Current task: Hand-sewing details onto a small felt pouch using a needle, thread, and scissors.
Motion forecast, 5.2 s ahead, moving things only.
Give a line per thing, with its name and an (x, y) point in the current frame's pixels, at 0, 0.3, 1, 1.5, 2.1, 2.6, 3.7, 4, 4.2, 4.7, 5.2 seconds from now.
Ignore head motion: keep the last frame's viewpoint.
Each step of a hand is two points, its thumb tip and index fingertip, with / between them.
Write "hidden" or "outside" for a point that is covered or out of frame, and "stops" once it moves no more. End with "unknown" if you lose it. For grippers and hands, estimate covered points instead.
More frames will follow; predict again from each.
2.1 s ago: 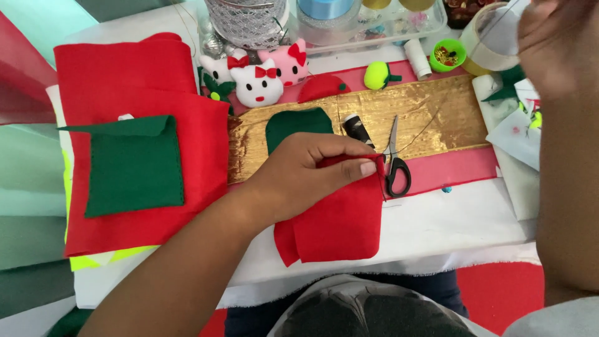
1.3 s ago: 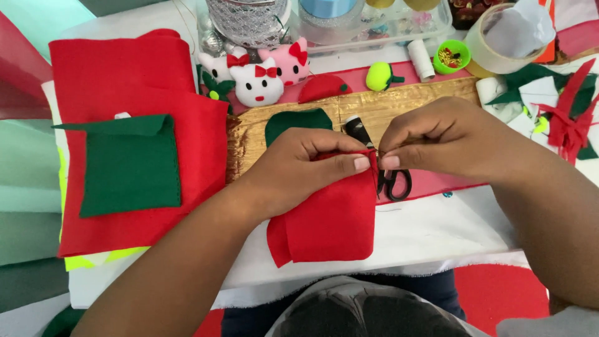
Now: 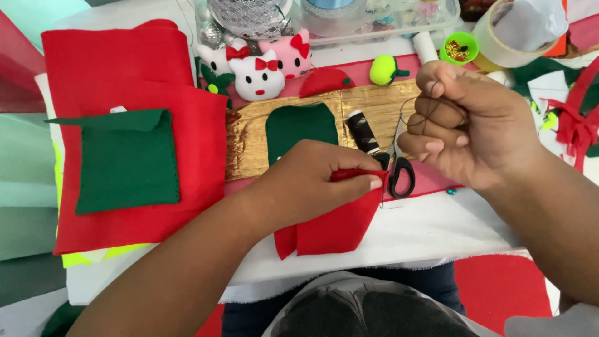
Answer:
red felt pouch: (329, 221) (335, 226) (339, 231) (334, 207) (335, 196) (330, 189) (332, 198) (330, 210) (328, 196) (318, 183) (319, 179)
black-handled scissors: (395, 161) (395, 161) (395, 161) (395, 161) (395, 161) (395, 161) (395, 161) (395, 161) (395, 161) (377, 166) (419, 128)
sewing needle with black thread: (431, 95) (425, 100) (437, 94) (448, 86) (369, 139) (439, 90) (378, 124) (375, 119) (369, 114) hidden hidden
left hand: (374, 179)/(382, 184) (382, 199)/(394, 191) (383, 205)/(395, 191) (363, 164)/(370, 155) (348, 149)/(356, 144) (339, 138)/(350, 124) (359, 147)/(361, 128) (361, 143)/(370, 141) (349, 126)/(361, 127) (333, 117)/(341, 123) (331, 113)/(338, 117)
right hand: (437, 78)/(440, 95) (435, 75)/(434, 100) (446, 70)/(444, 87) (461, 57)/(460, 80) (366, 157)/(371, 132) (460, 75)/(460, 87) (395, 118)/(389, 119) (386, 102)/(383, 101) (390, 107)/(372, 93) (379, 180)/(389, 136) (425, 141)/(431, 113)

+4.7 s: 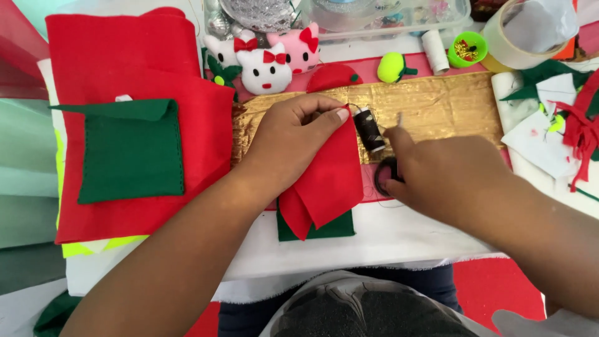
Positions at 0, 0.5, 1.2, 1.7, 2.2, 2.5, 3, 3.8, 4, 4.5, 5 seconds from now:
red felt pouch: (326, 178) (327, 174) (327, 173) (328, 180) (329, 181) (329, 181) (329, 179) (331, 178) (333, 180) (344, 197) (339, 204)
black-handled scissors: (391, 161) (434, 123) (377, 157) (369, 157) (371, 158) (370, 157) (372, 156) (420, 124) (415, 146) (414, 163) (414, 163)
left hand: (343, 111)/(352, 119) (342, 108)/(348, 112) (329, 107)/(333, 103) (335, 113)/(336, 121) (336, 115)/(335, 125) (335, 115)/(334, 125) (334, 116)/(336, 128) (349, 119)/(359, 102) (356, 120)/(370, 108) (370, 135)/(383, 134) (374, 156)/(381, 158)
right hand: (386, 177)/(397, 134) (434, 139)/(439, 112) (392, 178)/(380, 148) (366, 181)/(372, 154) (362, 181)/(372, 154) (369, 179)/(372, 152) (383, 177)/(375, 148) (421, 144)/(422, 93) (426, 160)/(420, 124) (417, 126)/(402, 115) (391, 148)/(381, 146)

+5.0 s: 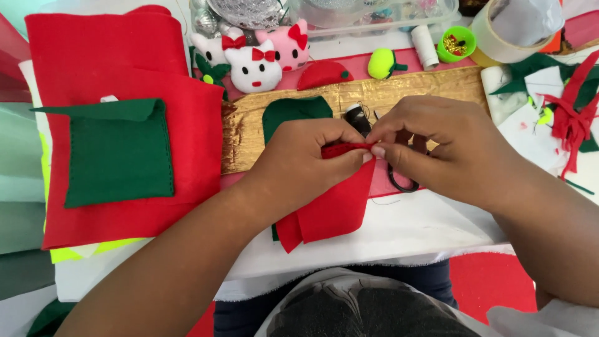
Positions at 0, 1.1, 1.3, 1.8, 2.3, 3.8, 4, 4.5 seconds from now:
red felt pouch: (329, 201) (332, 202) (332, 203) (331, 200) (329, 203) (383, 158) (379, 151) (363, 83)
left hand: (363, 152)/(371, 154) (361, 160)/(366, 153) (362, 158)/(367, 150) (366, 155)/(379, 148) (363, 157)/(372, 158) (366, 142)/(382, 126) (361, 134)/(379, 115) (328, 89)/(341, 58)
right hand: (381, 144)/(370, 142) (401, 100)/(403, 107) (409, 88)/(416, 86) (390, 136)/(379, 133) (392, 148)/(383, 144) (391, 106)/(392, 98) (386, 105)/(428, 123) (398, 107)/(372, 70)

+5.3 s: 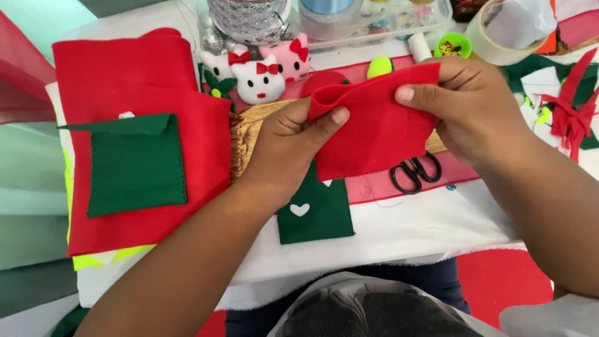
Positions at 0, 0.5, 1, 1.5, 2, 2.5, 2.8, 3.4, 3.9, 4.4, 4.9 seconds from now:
red felt pouch: (373, 124) (367, 135) (372, 129) (353, 136) (338, 125) (361, 165) (343, 159) (330, 152) (326, 148) (325, 147) (327, 152)
black-handled scissors: (410, 167) (410, 167) (410, 167) (410, 167) (406, 161) (422, 103) (400, 128) (395, 148) (385, 141) stops
left hand: (342, 113)/(352, 94) (304, 91)/(317, 81) (328, 101)/(344, 97) (316, 89)/(325, 119) (304, 84)/(329, 97) (337, 112)/(353, 134) (333, 111)/(321, 145) (312, 97)/(320, 126) (312, 95)/(322, 118) (311, 94)/(299, 128) (321, 103)/(295, 138)
right hand: (401, 92)/(390, 82) (396, 97)/(395, 102) (401, 86)/(399, 92) (413, 86)/(382, 122) (417, 175)/(421, 149) (446, 120)/(423, 89) (408, 154)/(384, 115) (393, 172)/(376, 139) (388, 166)/(372, 133) (388, 166)/(372, 131) (386, 169)/(353, 113)

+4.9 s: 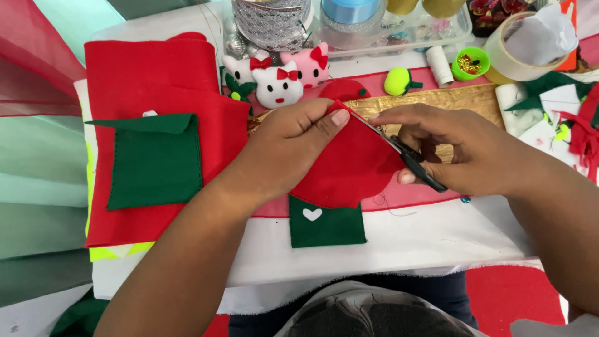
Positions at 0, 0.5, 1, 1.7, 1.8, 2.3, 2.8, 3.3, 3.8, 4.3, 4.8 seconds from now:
red felt pouch: (344, 159) (345, 159) (345, 154) (353, 160) (353, 159) (355, 159) (353, 159) (437, 164) stops
black-handled scissors: (399, 151) (397, 148) (395, 147) (398, 150) (399, 149) (400, 146) (396, 143) (479, 105) (582, 88) outside (495, 121)
left hand: (344, 111)/(316, 144) (343, 112)/(316, 144) (331, 99)/(340, 128) (345, 110)/(350, 122) (346, 111)/(352, 120) (344, 107)/(348, 121) (341, 104)/(348, 116) (342, 105)/(354, 117) (366, 142)/(375, 118) (362, 132)/(376, 120) (357, 127)/(370, 120)
right hand: (403, 178)/(373, 122) (405, 171)/(377, 116) (409, 164)/(375, 112) (402, 170)/(371, 113) (402, 168)/(374, 115) (408, 162)/(378, 114) (408, 156)/(381, 114) (473, 126)/(447, 61) (564, 112)/(566, 43) (553, 149)/(578, 107) (502, 134)/(528, 166)

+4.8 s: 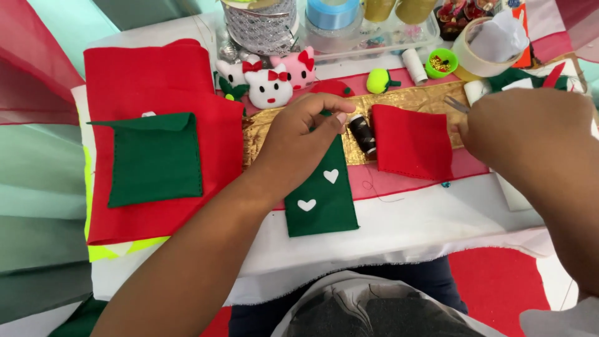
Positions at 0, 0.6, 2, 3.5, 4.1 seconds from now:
black-handled scissors: (463, 109) (460, 123) (481, 112) stops
black thread spool: (363, 136) (363, 136) (349, 138) (354, 141) (354, 141)
left hand: (344, 115)/(354, 109) (333, 109)/(347, 108) (345, 125)/(353, 121) (357, 127)/(361, 140) (362, 128)/(366, 136)
right hand: (471, 121)/(495, 148) (452, 95)/(466, 102) (369, 131)/(372, 126) (372, 112)/(362, 91) (370, 119)/(356, 108)

